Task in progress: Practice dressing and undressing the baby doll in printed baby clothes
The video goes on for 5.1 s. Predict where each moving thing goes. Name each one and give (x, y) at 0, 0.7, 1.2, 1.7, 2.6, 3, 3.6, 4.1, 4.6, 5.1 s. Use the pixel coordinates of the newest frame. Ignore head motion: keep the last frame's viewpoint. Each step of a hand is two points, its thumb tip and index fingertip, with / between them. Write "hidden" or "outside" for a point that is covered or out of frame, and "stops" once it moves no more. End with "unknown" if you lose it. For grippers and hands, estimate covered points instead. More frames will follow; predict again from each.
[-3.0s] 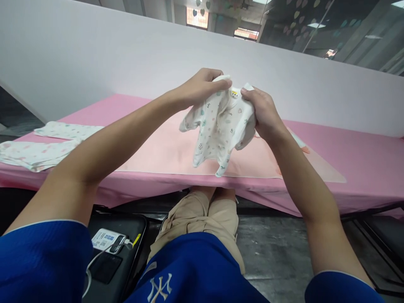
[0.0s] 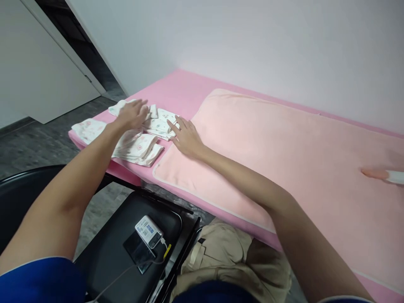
white baby shirt with pink print: (134, 147) (240, 175) hidden hidden (307, 187) (297, 182) (272, 164) (280, 166) (283, 164) (284, 165)
right hand: (172, 138)/(169, 125) (329, 285)/(328, 284) unknown

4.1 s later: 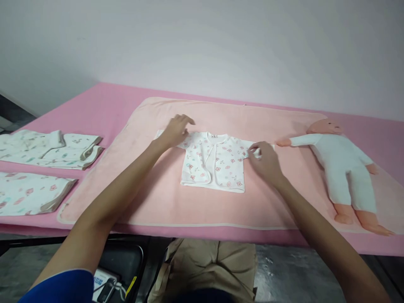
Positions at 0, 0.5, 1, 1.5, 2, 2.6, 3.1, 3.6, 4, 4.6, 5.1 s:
left hand: (186, 131)/(192, 126) (208, 144)/(210, 141) (212, 144)/(211, 144) (195, 135)/(199, 130) (192, 134)/(193, 131) (178, 153)/(186, 141) (207, 154)/(206, 147) (235, 131)/(231, 137) (240, 151)/(240, 144) (230, 137)/(234, 133) (280, 143)/(276, 133)
right hand: (250, 151)/(250, 150) (203, 175)/(215, 177) (208, 179)/(215, 182) (173, 167)/(174, 166) (174, 186)/(165, 175) (175, 188)/(166, 184) (211, 183)/(217, 181) (260, 169)/(262, 176) (269, 193)/(264, 180) (253, 200)/(241, 188) (360, 153)/(353, 134)

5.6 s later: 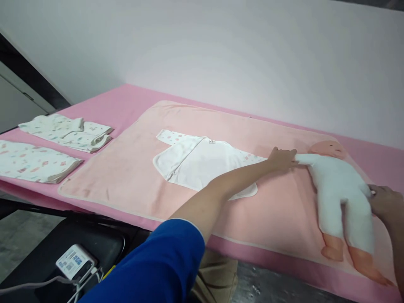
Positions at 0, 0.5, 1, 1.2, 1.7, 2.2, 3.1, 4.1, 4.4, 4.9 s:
white baby shirt with pink print: (205, 164) (205, 164) (205, 164) (194, 171) (196, 169) (194, 166) (195, 165) (183, 148) (225, 172) (227, 169)
baby doll with white cloth body: (338, 181) (238, 151) (221, 159) (219, 164) (224, 162) (223, 164) (222, 159) (204, 158) (200, 156) (200, 153)
left hand: (299, 162)/(294, 160) (203, 133)/(202, 131) (183, 146)/(186, 140) (190, 160)/(187, 157) (196, 150)/(192, 147) (192, 135)/(189, 137) (193, 132)/(190, 134) (240, 157)/(237, 153) (233, 148)/(227, 146) (234, 153)/(225, 150)
right hand: (351, 186)/(366, 191) (282, 147)/(284, 147) (249, 159)/(254, 151) (205, 149)/(207, 137) (202, 139)/(208, 143) (198, 143)/(205, 145) (236, 157)/(236, 146) (225, 164)/(226, 168) (237, 162)/(238, 162) (252, 152)/(252, 158)

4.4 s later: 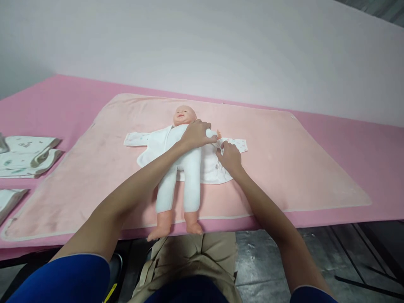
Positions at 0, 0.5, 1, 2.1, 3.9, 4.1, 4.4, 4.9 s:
white baby shirt with pink print: (210, 162) (212, 158) (215, 158) (169, 149) (203, 137) stops
baby doll with white cloth body: (183, 151) (183, 149) (185, 150) (202, 143) stops
left hand: (214, 137)/(208, 137) (217, 142)/(208, 140) (219, 132)/(213, 130) (158, 144)/(154, 149) (170, 126)/(169, 121) (165, 130)/(165, 118) (146, 126)/(149, 124) (183, 163)/(182, 159)
right hand: (220, 150)/(221, 150) (232, 138)/(233, 144) (231, 140)/(234, 145) (220, 157)/(224, 161) (235, 136)/(237, 129) (245, 143)/(242, 135) (256, 145)/(251, 135) (219, 164)/(224, 167)

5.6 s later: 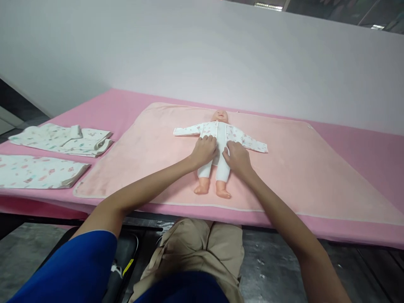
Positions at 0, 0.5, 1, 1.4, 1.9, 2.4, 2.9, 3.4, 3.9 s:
white baby shirt with pink print: (220, 136) (218, 142) (219, 146) (219, 146) (218, 137) (219, 138) (218, 141) (219, 139) (219, 143)
left hand: (216, 149)/(215, 147) (194, 135)/(194, 126) unknown
right hand: (225, 149)/(225, 151) (240, 144)/(242, 134) (250, 147)/(251, 136) (265, 150)/(262, 142) (226, 153)/(227, 148) (220, 159)/(221, 157) (236, 165)/(238, 162) (218, 160)/(224, 157) (267, 156)/(269, 163)

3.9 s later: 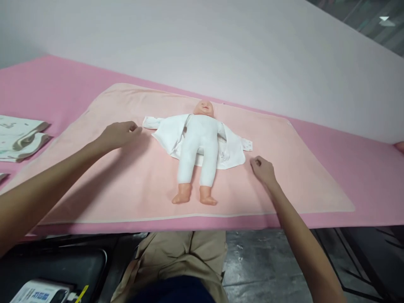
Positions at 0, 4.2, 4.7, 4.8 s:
white baby pants with pink print: (3, 178) (249, 146) (231, 142) (226, 146)
left hand: (141, 127)/(139, 133) (242, 93)/(221, 99) (235, 104)/(221, 109) (232, 106)/(220, 104)

